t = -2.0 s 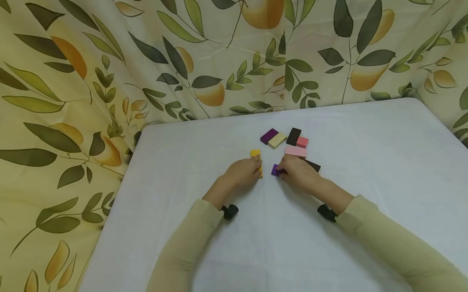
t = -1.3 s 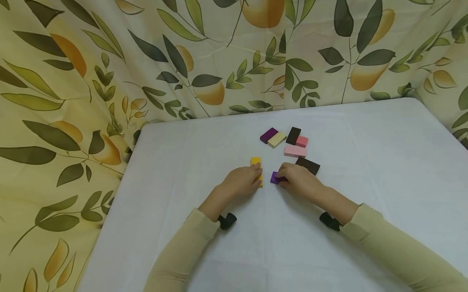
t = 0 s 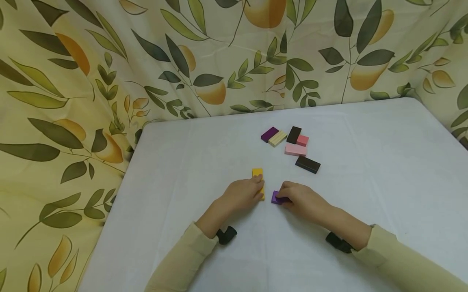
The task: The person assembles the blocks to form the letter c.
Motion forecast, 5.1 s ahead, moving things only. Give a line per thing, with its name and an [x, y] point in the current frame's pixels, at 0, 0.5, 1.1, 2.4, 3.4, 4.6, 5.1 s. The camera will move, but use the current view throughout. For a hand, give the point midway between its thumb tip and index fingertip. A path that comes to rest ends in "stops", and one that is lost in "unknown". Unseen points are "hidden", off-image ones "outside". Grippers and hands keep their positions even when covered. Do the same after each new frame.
light purple block: [278, 198] [277, 203] [273, 209] [266, 210] stops
dark brown block: [308, 165] [308, 165] [308, 165] [308, 165] [308, 165] [301, 165] [293, 168]
right hand: [288, 202] [285, 207] [279, 212] [270, 213] [299, 176] [307, 166] [299, 170]

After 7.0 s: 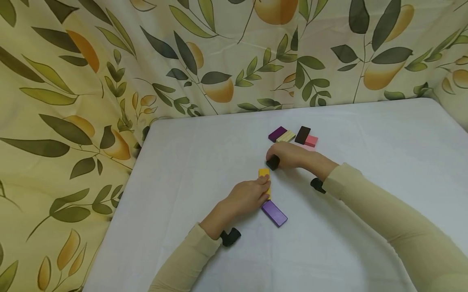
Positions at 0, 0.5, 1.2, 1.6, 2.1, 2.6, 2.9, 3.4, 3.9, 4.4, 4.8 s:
light pink block: hidden hidden hidden hidden hidden [301, 151] [300, 150] [299, 153] [301, 165] [302, 174] [301, 182]
left hand: [278, 189] [278, 189] [278, 189] [278, 188] [280, 191] [286, 207] [290, 217] stops
right hand: [280, 164] [276, 161] [275, 163] [283, 157] [300, 153] [307, 151] [307, 149] [305, 154] [308, 165] [308, 175] [308, 182]

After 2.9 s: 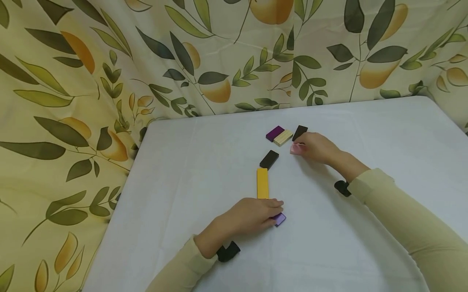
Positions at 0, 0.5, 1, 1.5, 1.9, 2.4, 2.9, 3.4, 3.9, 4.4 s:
light pink block: [297, 149] [296, 153] [298, 164] [299, 173] [299, 181] [299, 186] [299, 191] [299, 195] [299, 200] [299, 205]
right hand: [304, 149] [302, 154] [305, 164] [305, 174] [306, 181] [306, 188] [307, 192] [306, 197] [307, 204] [306, 207]

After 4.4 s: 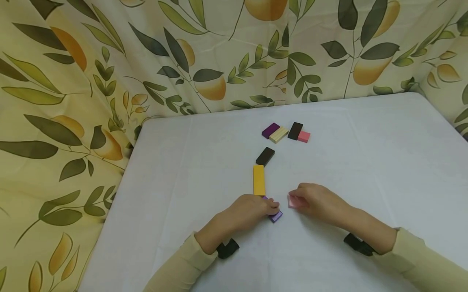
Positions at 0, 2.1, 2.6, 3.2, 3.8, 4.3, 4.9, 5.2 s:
light pink block: [295, 201] [291, 218] [291, 220] [291, 221] [291, 220] [296, 223] stops
right hand: [302, 203] [294, 220] [295, 221] [294, 223] [294, 222] [296, 202] [295, 168] [293, 156]

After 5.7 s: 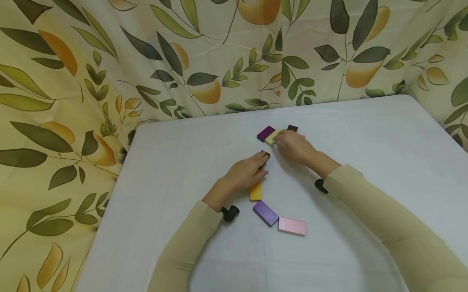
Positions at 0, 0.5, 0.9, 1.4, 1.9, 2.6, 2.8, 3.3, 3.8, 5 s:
cream block: [271, 138] [269, 139] [270, 141] [270, 143] [270, 146] [271, 147] [270, 147] [270, 148] [270, 149] [276, 147]
right hand: [285, 144] [281, 141] [280, 144] [280, 147] [280, 148] [281, 150] [281, 151] [281, 152] [281, 150] [294, 136]

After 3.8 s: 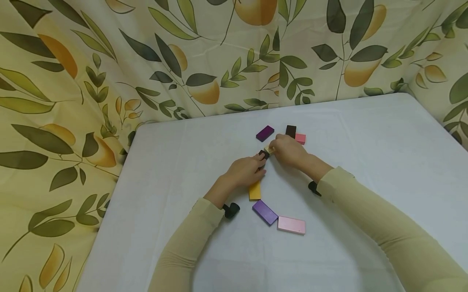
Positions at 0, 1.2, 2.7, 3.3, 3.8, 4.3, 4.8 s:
dark brown block: [290, 131] [289, 135] [286, 131] [288, 131] [288, 132] [302, 130] [313, 134]
left hand: [274, 166] [274, 167] [302, 240] stops
right hand: [280, 150] [293, 135] [295, 131] [300, 134] [300, 133] [314, 134] [323, 138]

